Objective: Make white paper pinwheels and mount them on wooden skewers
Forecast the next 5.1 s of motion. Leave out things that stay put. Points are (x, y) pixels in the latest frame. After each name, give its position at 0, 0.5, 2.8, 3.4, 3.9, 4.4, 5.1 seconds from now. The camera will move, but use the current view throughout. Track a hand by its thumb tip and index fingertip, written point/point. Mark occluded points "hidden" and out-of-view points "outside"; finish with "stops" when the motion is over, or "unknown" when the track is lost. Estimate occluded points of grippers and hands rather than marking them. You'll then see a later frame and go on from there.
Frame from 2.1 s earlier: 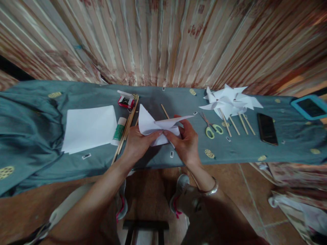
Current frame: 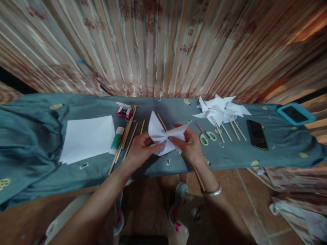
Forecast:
white paper pinwheel: (166, 137) (200, 122) (182, 178) (173, 159) (173, 155) (170, 152) (169, 165)
wooden skewer: (163, 124) (163, 124) (156, 137) (167, 134) (170, 139) (168, 139) (149, 136)
left hand: (165, 144)/(162, 134) (165, 137)/(174, 132) (164, 127)/(164, 127) (169, 139)/(170, 136) (173, 140)/(169, 149) (170, 140)/(166, 149) (153, 121)/(152, 121)
right hand: (170, 137)/(176, 127) (205, 123)/(207, 119) (195, 166)/(190, 149) (185, 157)/(186, 137) (183, 150)/(180, 140) (183, 150)/(182, 133) (174, 158)/(171, 142)

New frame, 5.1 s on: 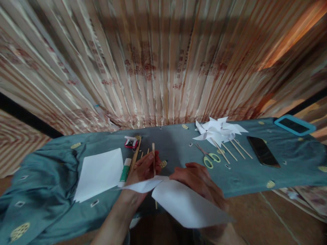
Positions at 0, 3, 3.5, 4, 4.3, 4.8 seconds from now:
white paper pinwheel: (171, 195) (180, 182) (181, 183) (184, 182) (181, 182) (180, 183)
wooden skewer: (154, 167) hidden (177, 162) stops
right hand: (176, 188)/(170, 175) (191, 181)/(196, 166) (189, 181)/(195, 164) (192, 180)/(196, 164) (189, 180)/(194, 167) (188, 180)/(190, 167)

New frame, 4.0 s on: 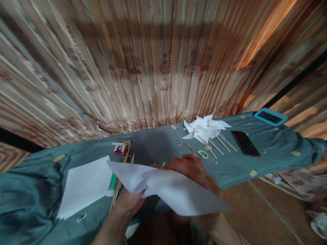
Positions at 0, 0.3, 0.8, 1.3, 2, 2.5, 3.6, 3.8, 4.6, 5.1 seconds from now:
white paper pinwheel: (161, 184) (158, 185) (160, 186) (161, 192) (144, 191) (145, 188) (147, 190) (147, 189) (145, 190) (147, 187)
wooden skewer: (162, 165) (162, 166) (163, 167) (155, 165) (147, 166) (150, 167) (152, 170) stops
right hand: (172, 181)/(171, 165) (169, 181)/(169, 168) (169, 181)/(168, 168) (169, 187)/(164, 179) (155, 185)/(149, 172) (154, 181)/(153, 166) (161, 183)/(154, 170) (160, 183)/(153, 169) (160, 183)/(153, 171) (159, 183)/(156, 169)

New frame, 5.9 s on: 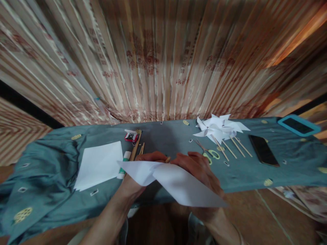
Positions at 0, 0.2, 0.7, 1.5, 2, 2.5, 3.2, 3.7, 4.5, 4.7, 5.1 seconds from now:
left hand: (168, 164)/(166, 167) (169, 164)/(166, 166) (167, 164)/(165, 167) (169, 163)/(165, 170) (166, 172)/(169, 170) (163, 172)/(167, 172) (159, 171)/(160, 170) (160, 172)/(158, 174) (166, 173)/(163, 178) (166, 178)/(163, 184) (166, 179)/(162, 191)
right hand: (176, 173)/(176, 159) (176, 172)/(176, 160) (176, 174)/(174, 160) (173, 174)/(179, 155) (183, 173)/(175, 161) (171, 181)/(166, 166) (169, 173)/(165, 170) (168, 170)/(165, 169) (170, 171)/(167, 167) (169, 172)/(166, 169) (167, 172)/(164, 169)

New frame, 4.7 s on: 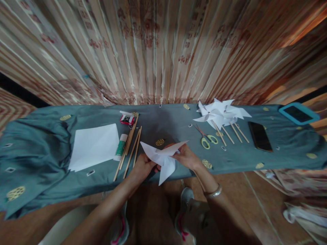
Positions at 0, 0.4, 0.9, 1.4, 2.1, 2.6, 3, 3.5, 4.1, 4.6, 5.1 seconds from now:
white paper pinwheel: (163, 158) (162, 158) (159, 163) (157, 168) (158, 169) (158, 169) (157, 169) (157, 170) (157, 169) (156, 170) (159, 167)
wooden skewer: hidden hidden (138, 208) (147, 211) (152, 212) (151, 213) (151, 210) (150, 212) (149, 211) (150, 212) (152, 212)
left hand: (163, 161)/(160, 166) (163, 162)/(159, 172) (160, 170)/(158, 180) (158, 179)/(158, 184) (160, 180)/(162, 182) (160, 181)/(163, 184) (161, 180)/(161, 185) (160, 181)/(160, 185) (159, 180)/(160, 185) (160, 180)/(161, 185) (162, 179)/(164, 182)
right hand: (166, 155)/(163, 152) (164, 155)/(161, 153) (161, 160)/(159, 158) (160, 162)/(159, 164) (159, 164)/(161, 165) (160, 163)/(162, 165) (160, 163)/(164, 165) (161, 163)/(163, 165) (161, 164)/(162, 166) (160, 164)/(162, 166) (162, 159)/(161, 152)

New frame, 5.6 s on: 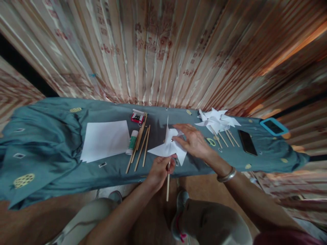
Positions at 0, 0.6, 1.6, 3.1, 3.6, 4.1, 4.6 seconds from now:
white paper pinwheel: (170, 145) (170, 128) (168, 116) (180, 122) (180, 122) (182, 122) (179, 116)
wooden skewer: (168, 178) (170, 159) (166, 144) (173, 150) (174, 148) (174, 152) (178, 150)
left hand: (176, 154)/(176, 158) (176, 141)/(174, 143) (169, 143)/(168, 140) (178, 148)/(175, 145) (177, 148)/(177, 146) (179, 148)/(179, 147) (183, 144)/(179, 143)
right hand: (173, 138)/(171, 128) (185, 145)/(183, 147) (174, 145)/(171, 150) (202, 132)/(204, 125) (195, 136)/(191, 133) (185, 146)/(182, 153) (184, 148)/(181, 148)

